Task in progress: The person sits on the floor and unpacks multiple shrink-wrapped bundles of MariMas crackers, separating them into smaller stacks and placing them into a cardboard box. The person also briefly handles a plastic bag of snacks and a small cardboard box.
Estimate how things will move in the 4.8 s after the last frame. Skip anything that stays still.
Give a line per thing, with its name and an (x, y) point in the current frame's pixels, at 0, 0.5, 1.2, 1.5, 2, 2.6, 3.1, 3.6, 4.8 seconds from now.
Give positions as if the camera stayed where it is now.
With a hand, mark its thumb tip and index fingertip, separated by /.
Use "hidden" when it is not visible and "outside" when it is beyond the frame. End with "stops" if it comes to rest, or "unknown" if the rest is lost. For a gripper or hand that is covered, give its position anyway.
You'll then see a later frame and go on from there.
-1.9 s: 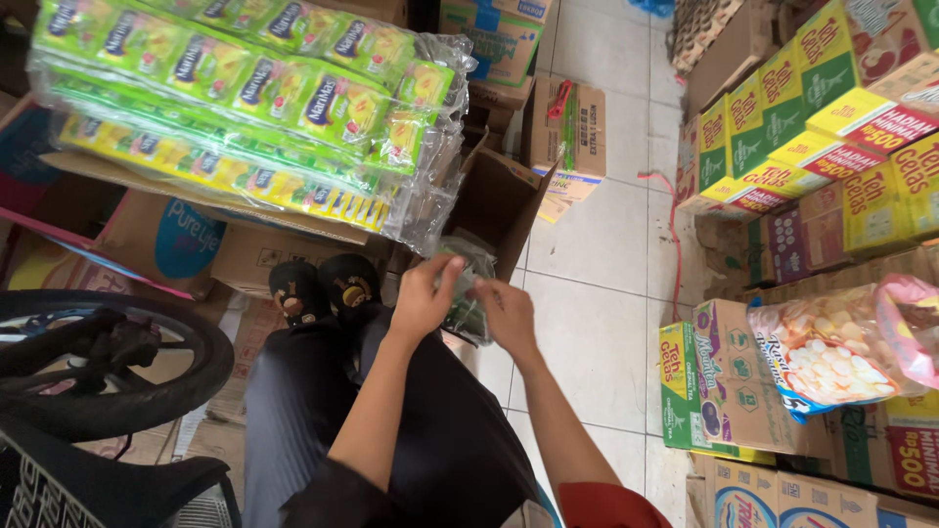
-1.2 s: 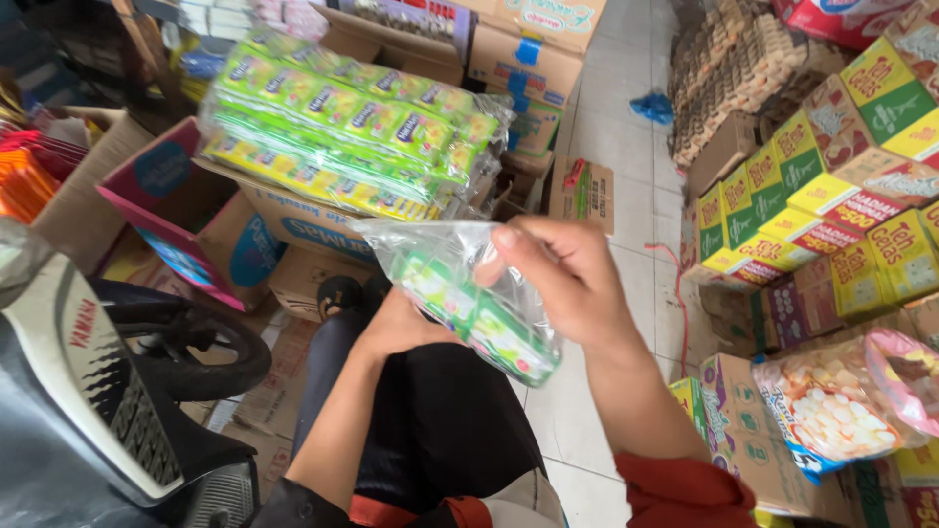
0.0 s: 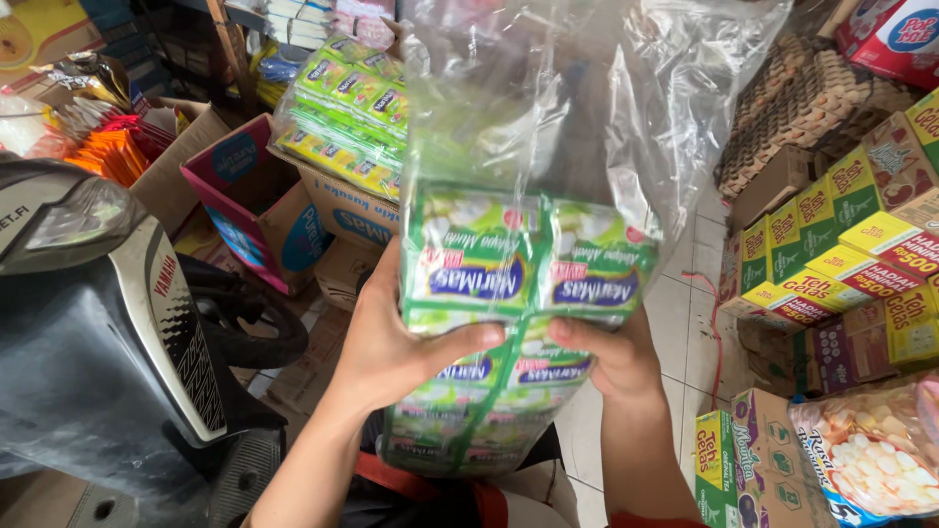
green and white coconut MariMas sachet bundle: (506, 315) (511, 352) (484, 345) (491, 355) (481, 368) (477, 375) (475, 367) (440, 367) (458, 347)
left hand: (498, 332)/(462, 242) (481, 381)/(489, 306) (470, 341)/(439, 245) (493, 327)/(436, 258) (475, 346)/(417, 288) (447, 396)/(434, 325) (468, 384)/(439, 340) (412, 447)/(395, 381) (450, 425)/(412, 381)
right hand: (555, 332)/(555, 263) (594, 357)/(548, 280) (554, 324)/(535, 248) (529, 330)/(539, 263) (518, 343)/(528, 299) (519, 411)/(514, 344) (493, 388)/(499, 357) (471, 421)/(481, 352) (472, 424)/(488, 393)

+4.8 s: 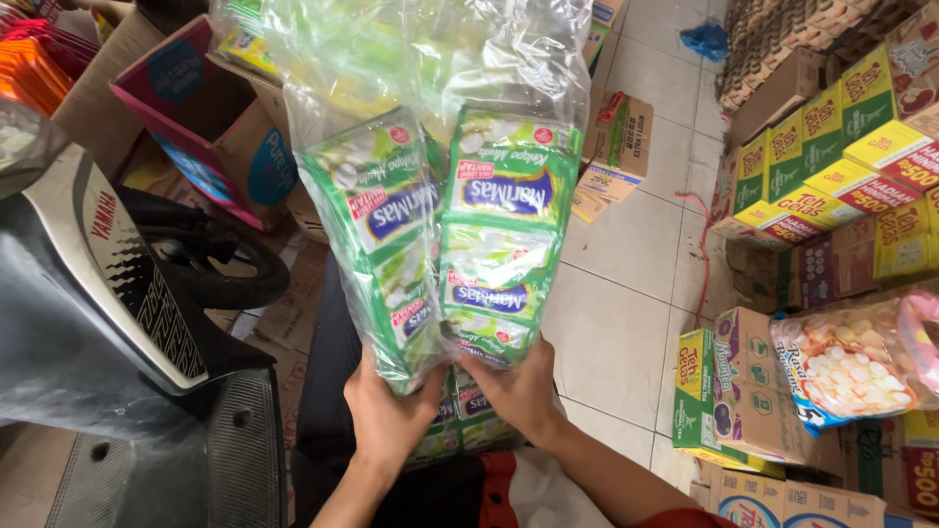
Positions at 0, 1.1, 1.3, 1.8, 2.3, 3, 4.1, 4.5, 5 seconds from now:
green and white coconut MariMas sachet bundle: (445, 279) (456, 299) (453, 309) (461, 313) (461, 316) (468, 311) (464, 329) stops
left hand: (439, 358)/(398, 316) (441, 311)/(413, 282) (447, 350)/(401, 314) (459, 397)/(452, 359) (448, 371)/(459, 345) (477, 402)/(408, 333) (437, 417)/(413, 375) (455, 404)/(442, 385) (456, 396)/(461, 373)
right hand: (462, 355)/(477, 324) (485, 293)/(486, 270) (487, 312)/(497, 291) (501, 387)/(483, 350) (507, 368)/(466, 362) (526, 386)/(508, 334) (519, 434)/(490, 381) (499, 375)/(487, 355) (498, 386)/(481, 364)

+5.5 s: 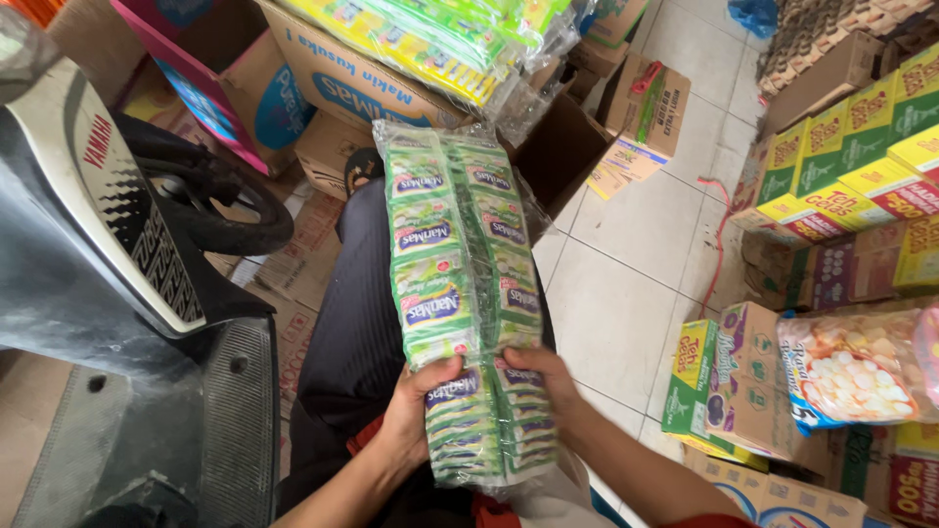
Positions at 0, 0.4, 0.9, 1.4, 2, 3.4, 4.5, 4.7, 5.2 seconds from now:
green and white coconut MariMas sachet bundle: (469, 301) (467, 319) (467, 323) (469, 305) (469, 304) (554, 268) (510, 267) (524, 250) (510, 259)
left hand: (455, 361)/(472, 335) (451, 413)/(435, 343) (454, 383)/(429, 350) (446, 307)/(450, 311) (447, 328)/(460, 306) (535, 235)/(539, 240) (509, 246)/(500, 217) (511, 234)/(503, 209) (508, 250)/(503, 236)
right hand: (507, 353)/(479, 348) (501, 397)/(493, 346) (505, 402)/(502, 346) (493, 301)/(478, 303) (504, 321)/(481, 306) (584, 240)/(579, 238) (531, 240)/(521, 240) (549, 235)/(546, 229) (510, 264)/(510, 263)

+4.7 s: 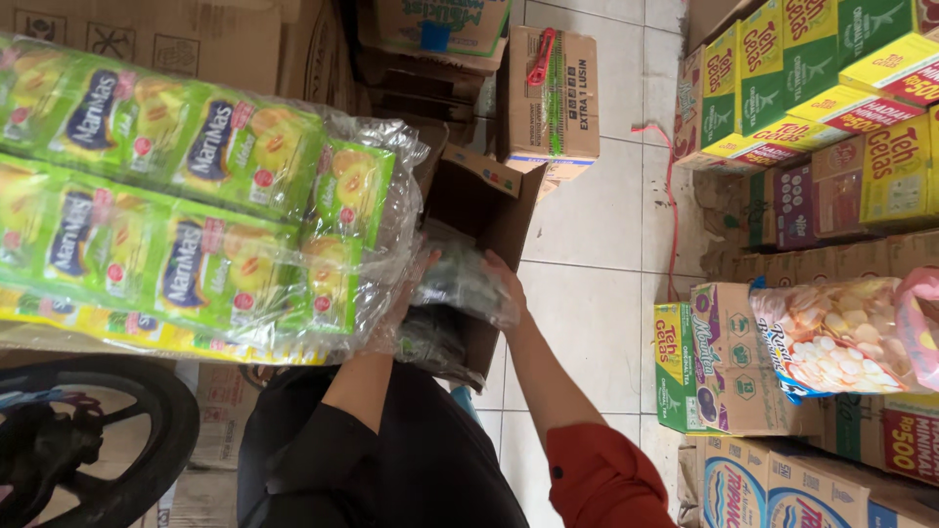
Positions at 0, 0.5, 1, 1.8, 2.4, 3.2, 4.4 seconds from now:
green and white coconut MariMas sachet bundle: (462, 283) (452, 295) (440, 291) hidden hidden hidden hidden
light green melon MariMas sachet bundle: (161, 183) (161, 183) (161, 183) (161, 183) (135, 207) (312, 281) (458, 286)
left hand: (443, 273)/(424, 244) (446, 291)/(435, 272) (435, 303)/(427, 292) (430, 288)/(438, 253) (264, 249)/(252, 233) (375, 371)/(337, 296) (445, 288)/(417, 259)
right hand: (483, 260)/(479, 246) (454, 300)/(454, 292) (426, 341)/(425, 334) (450, 247)/(467, 212) (315, 405)/(350, 400) (453, 313)/(455, 251) (475, 313)/(489, 283)

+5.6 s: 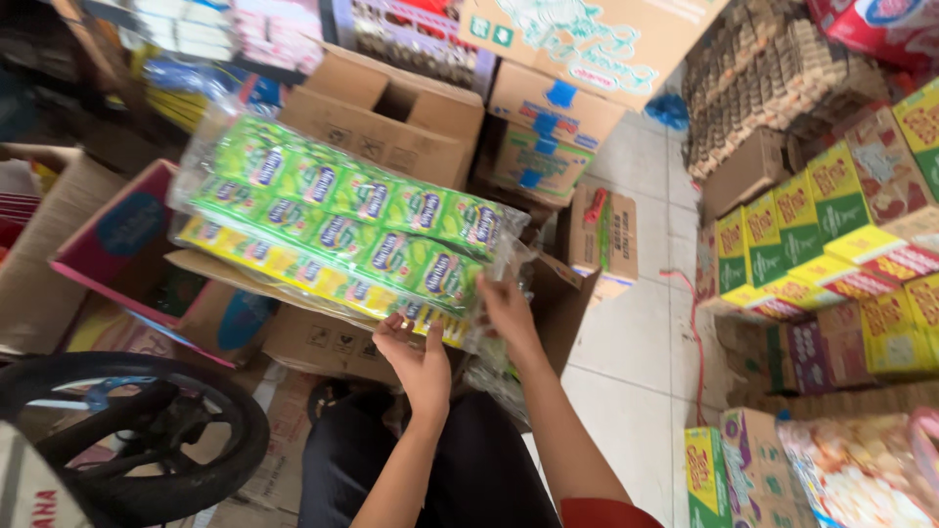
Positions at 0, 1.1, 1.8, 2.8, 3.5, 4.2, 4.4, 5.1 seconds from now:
bright green lime MariMas sachet bundle: (349, 217) (408, 334) (520, 361) (532, 343) (532, 343) (532, 343) (532, 343) hidden
yellow pineapple MariMas sachet bundle: (315, 279) (315, 279) (315, 279) (315, 279) (328, 267) (341, 322) (362, 335) (548, 356)
left hand: (437, 321)/(400, 312) (396, 428)/(374, 372) (487, 410)/(469, 386) (477, 371)/(471, 354) (415, 355)/(393, 352) (348, 414)/(330, 379) (356, 442)/(345, 404) (500, 417)/(481, 376)
right hand: (484, 281)/(486, 293) (447, 408)/(468, 368) (528, 409)/(522, 411) (518, 312)/(529, 300) (441, 294)/(476, 275) (419, 361)/(433, 336) (396, 385)/(417, 340) (525, 410)/(521, 402)

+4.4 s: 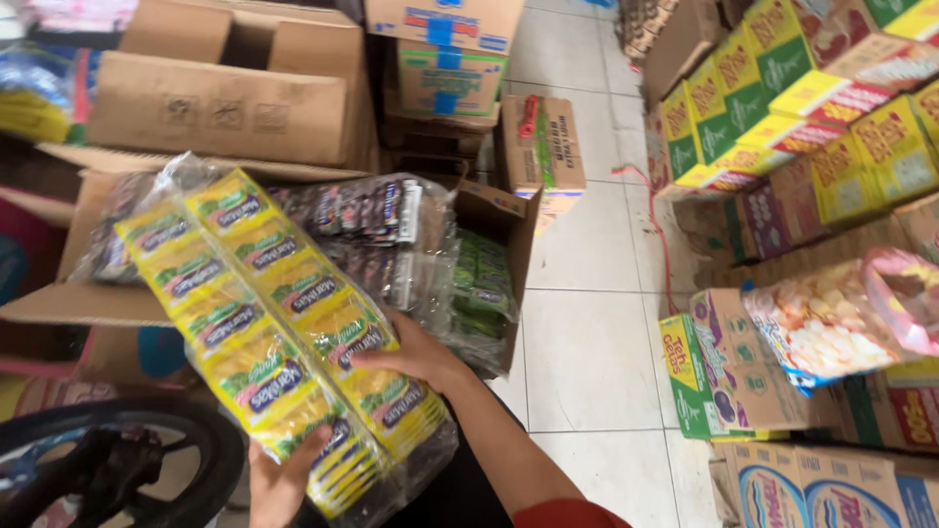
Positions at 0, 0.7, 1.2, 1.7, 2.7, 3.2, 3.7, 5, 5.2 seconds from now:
yellow pineapple MariMas sachet bundle: (279, 334) (498, 298) (484, 279) (485, 280) (513, 376) (528, 397) (593, 319) (482, 285) (480, 285)
left hand: (328, 431)/(307, 396) (472, 364)/(445, 328) (464, 332)/(449, 316) (452, 326)/(457, 323) (463, 519)/(479, 503) (425, 511)/(360, 391) (492, 370)/(471, 265) (434, 335)/(445, 308) (425, 347)/(433, 322)
right hand: (352, 365)/(368, 310) (499, 347)/(496, 339) (478, 327)/(497, 323) (517, 308)/(506, 320) (577, 327)/(491, 312) (615, 341)/(530, 294) (619, 245)/(605, 201) (494, 383)/(500, 338) (475, 375)/(495, 337)

